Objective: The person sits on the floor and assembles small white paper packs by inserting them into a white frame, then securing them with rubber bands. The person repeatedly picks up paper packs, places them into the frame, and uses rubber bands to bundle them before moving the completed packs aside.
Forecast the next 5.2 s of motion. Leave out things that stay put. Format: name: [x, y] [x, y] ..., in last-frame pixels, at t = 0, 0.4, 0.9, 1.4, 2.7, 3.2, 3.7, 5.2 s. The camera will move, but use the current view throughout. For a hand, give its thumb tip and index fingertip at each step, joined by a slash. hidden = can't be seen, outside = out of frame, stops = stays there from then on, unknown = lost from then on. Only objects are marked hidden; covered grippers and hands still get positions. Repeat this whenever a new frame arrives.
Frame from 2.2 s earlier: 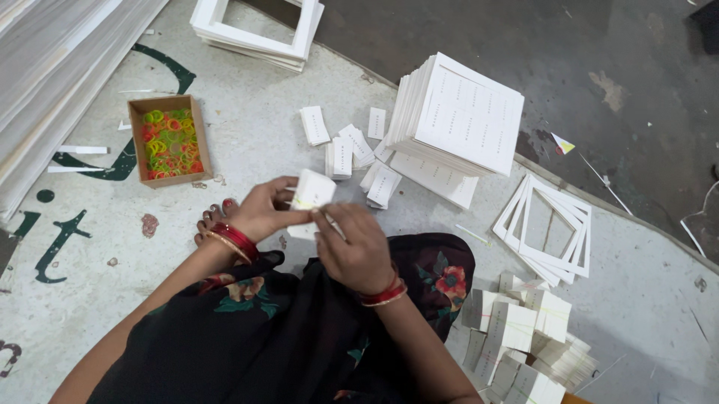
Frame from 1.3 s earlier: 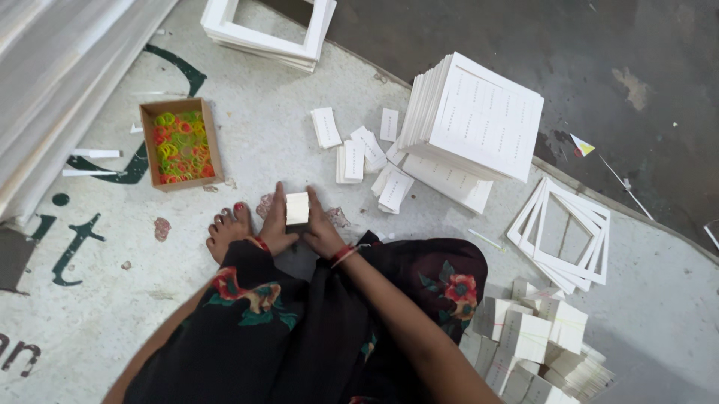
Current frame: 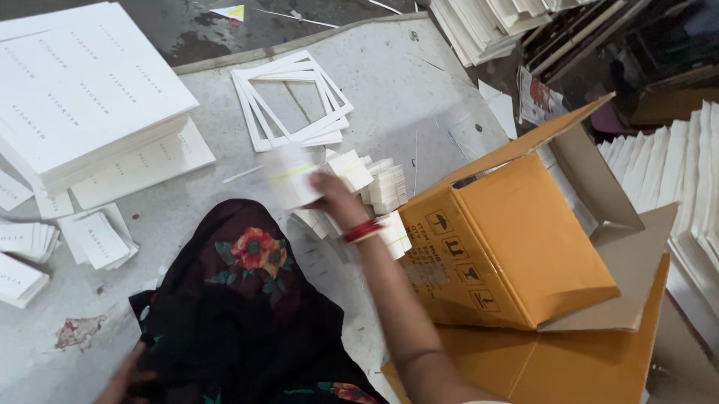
banded bundle of white paper tags: [292, 177] [349, 194] [340, 205] stops
thick stack of white paper tags: [101, 239] [101, 239] [101, 239] [109, 224] [115, 278] [53, 363] [60, 371] [36, 380]
left hand: [144, 358]/[133, 324] [160, 403]/[156, 341] [144, 361]/[128, 324] [100, 224]/[96, 237] [128, 285]/[102, 261] [52, 364]/[58, 337] [58, 373]/[55, 345] [23, 373]/[40, 351]
right hand: [312, 180]/[309, 175] [344, 214]/[367, 186] [231, 192]/[237, 174] [106, 218]/[139, 214] [143, 276]/[111, 259] [118, 234]/[106, 189] [134, 240]/[112, 190] [135, 228]/[90, 223]

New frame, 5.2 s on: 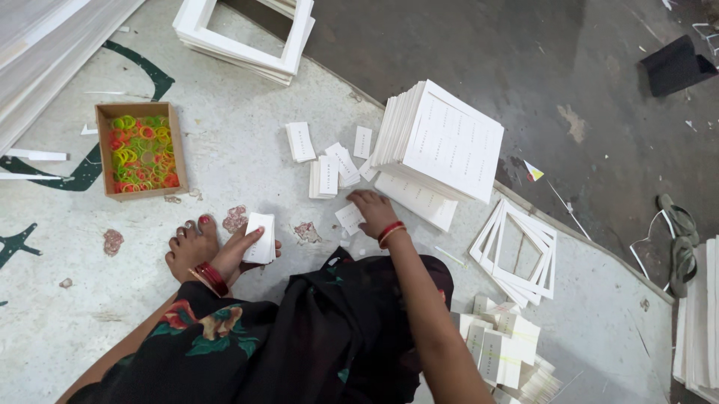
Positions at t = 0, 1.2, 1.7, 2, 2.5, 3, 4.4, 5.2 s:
thick stack of white paper tags: [259, 238] [258, 218] [265, 226] [267, 226] [267, 230] [252, 223] [237, 225] [241, 218]
small white paper pack: [300, 141] [300, 141] [300, 141] [300, 141] [300, 141] [300, 141] [278, 171] hidden
left hand: [259, 228]/[267, 225] [262, 215]/[258, 212] [270, 238]/[263, 212] [271, 238]/[268, 202] [268, 241]/[269, 213] [260, 224]/[244, 208] [235, 228]/[210, 223] [262, 227]/[237, 200]
right hand: [360, 221]/[352, 198] [271, 234]/[273, 221] [280, 254]/[273, 217] [277, 253]/[294, 205] [269, 261]/[278, 213] [326, 167]/[323, 165] [288, 183]/[289, 157] [255, 236]/[255, 212]

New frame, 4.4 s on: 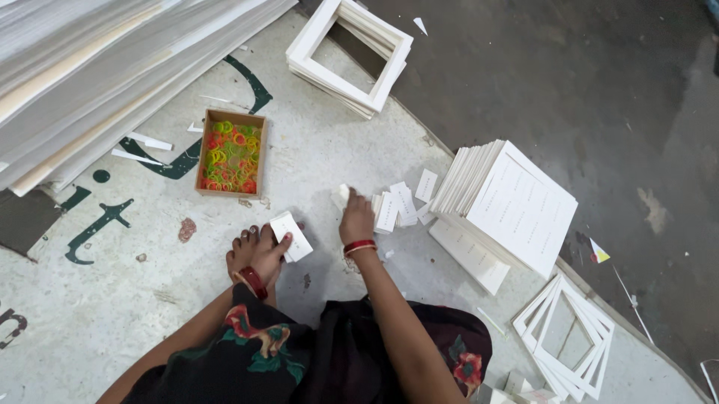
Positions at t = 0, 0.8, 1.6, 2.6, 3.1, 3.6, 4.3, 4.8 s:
thick stack of white paper tags: [291, 237] [297, 232] [305, 240] [314, 243] [307, 238] [315, 243] [263, 233] [226, 255]
left hand: [289, 240]/[267, 229] [315, 245]/[297, 214] [318, 259]/[312, 214] [323, 258]/[321, 220] [324, 257]/[317, 206] [324, 266]/[323, 205] [262, 233]/[269, 219] [224, 260]/[236, 245]
right hand: [346, 208]/[352, 184] [304, 251]/[310, 229] [335, 242]/[338, 218] [327, 242]/[322, 219] [313, 263]/[324, 215] [317, 263]/[322, 224] [288, 219]/[283, 211] [239, 161]/[237, 160]

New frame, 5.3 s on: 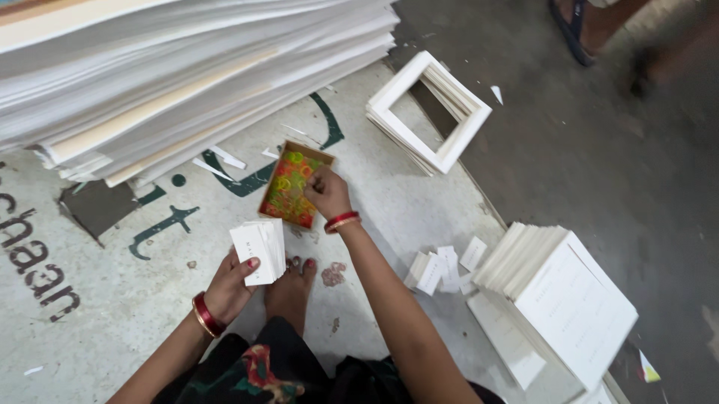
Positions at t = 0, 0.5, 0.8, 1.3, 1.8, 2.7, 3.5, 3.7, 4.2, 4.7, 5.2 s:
thick stack of white paper tags: [259, 250] [337, 260] [368, 314] [357, 343] [330, 296] [327, 297] [346, 273] [344, 270] [348, 273] [352, 261] [362, 277]
yellow-green rubber band: [307, 191] hidden hidden hidden [379, 306] hidden [425, 318] [425, 318] [425, 318] [425, 318] hidden
left hand: [257, 261]/[268, 239] [331, 276]/[344, 253] [352, 318]/[374, 299] [347, 350]/[368, 328] [327, 299]/[331, 294] [329, 306]/[332, 281] [339, 256]/[353, 265] [357, 280]/[352, 255] [361, 296]/[361, 246] [347, 291]/[348, 251] [359, 285]/[367, 275]
right hand: [307, 189]/[311, 182] [369, 254]/[370, 242] [396, 317]/[386, 306] [400, 326]/[391, 317] [383, 310]/[384, 297] [405, 258]/[432, 268] [338, 287]/[364, 282] [333, 294]/[359, 277] [358, 281]/[366, 253] [328, 291]/[351, 258] [413, 310]/[415, 311]

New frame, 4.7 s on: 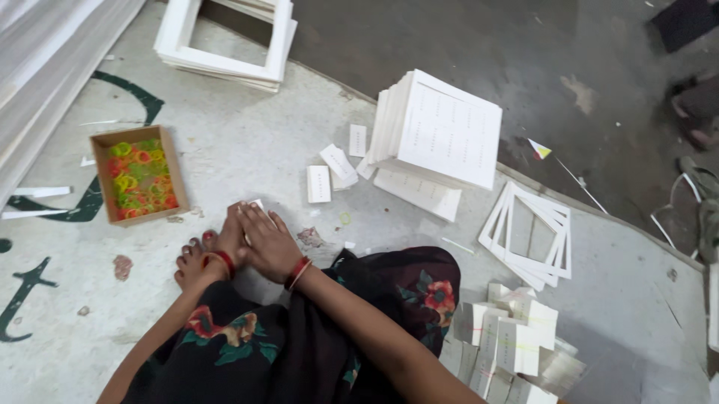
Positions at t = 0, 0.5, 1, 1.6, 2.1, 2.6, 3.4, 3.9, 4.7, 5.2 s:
thick stack of white paper tags: [255, 211] [277, 219] [291, 247] [298, 260] [316, 287] [289, 245] [319, 269] [283, 234] [293, 227] [267, 240]
yellow-green rubber band: [345, 218] hidden hidden [333, 241] [343, 253] [333, 253] [312, 253] [287, 236] hidden hidden
left hand: [271, 238]/[248, 205] [272, 226]/[280, 215] [274, 256]/[297, 229] [281, 274]/[301, 242] [302, 309]/[324, 272] [283, 247]/[291, 237] [316, 293]/[317, 235] [294, 253]/[271, 203] [290, 254]/[285, 202] [258, 260]/[252, 215]
right hand: [245, 248]/[250, 208] [344, 219]/[347, 219] [318, 227]/[311, 225] [330, 239]/[330, 240] [356, 240]/[356, 255] [342, 255]/[339, 262] [315, 262]/[311, 251] [296, 236]/[303, 214] [312, 225]/[307, 201] [257, 272]/[267, 216]

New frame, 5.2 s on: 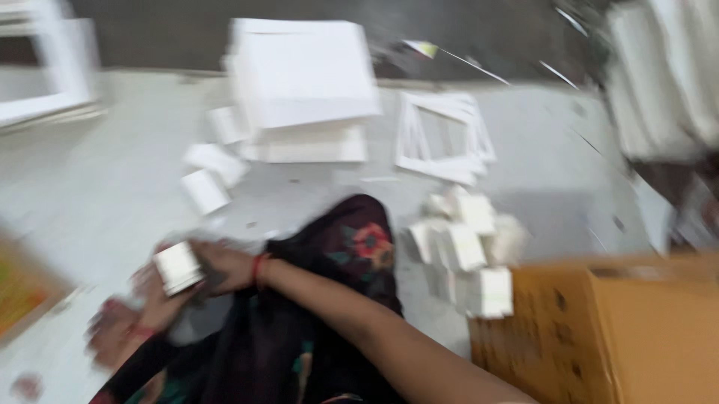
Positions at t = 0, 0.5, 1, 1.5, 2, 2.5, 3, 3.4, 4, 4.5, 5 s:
thick stack of white paper tags: [179, 268] [386, 170] [502, 231] [485, 231] stops
small white paper pack: [204, 191] [204, 191] [204, 191] [204, 191] [204, 191] [204, 191] [206, 193] [196, 198] [171, 215] [184, 229] [182, 230]
fanned white paper pack: [217, 163] [217, 163] [217, 163] [217, 163] [220, 156] [215, 158] [197, 175] [190, 187] hidden hidden hidden
left hand: [194, 287]/[163, 248] [206, 288]/[189, 251] [224, 288]/[219, 262] [214, 292]/[214, 272] [223, 264]/[220, 247] [211, 202]/[205, 199] [183, 181]/[203, 183] [170, 185]/[205, 178] [158, 215]/[162, 192] [180, 215]/[177, 199] [180, 216]/[175, 199]
right hand: [196, 299]/[175, 242] [353, 197]/[399, 164] [482, 253]/[517, 241] [396, 182]/[410, 168] [217, 155]/[237, 151] [213, 160]/[236, 153] [200, 177]/[218, 170] [198, 190]/[210, 184] [202, 235]/[193, 194] [211, 244]/[198, 210] [206, 245]/[195, 211]

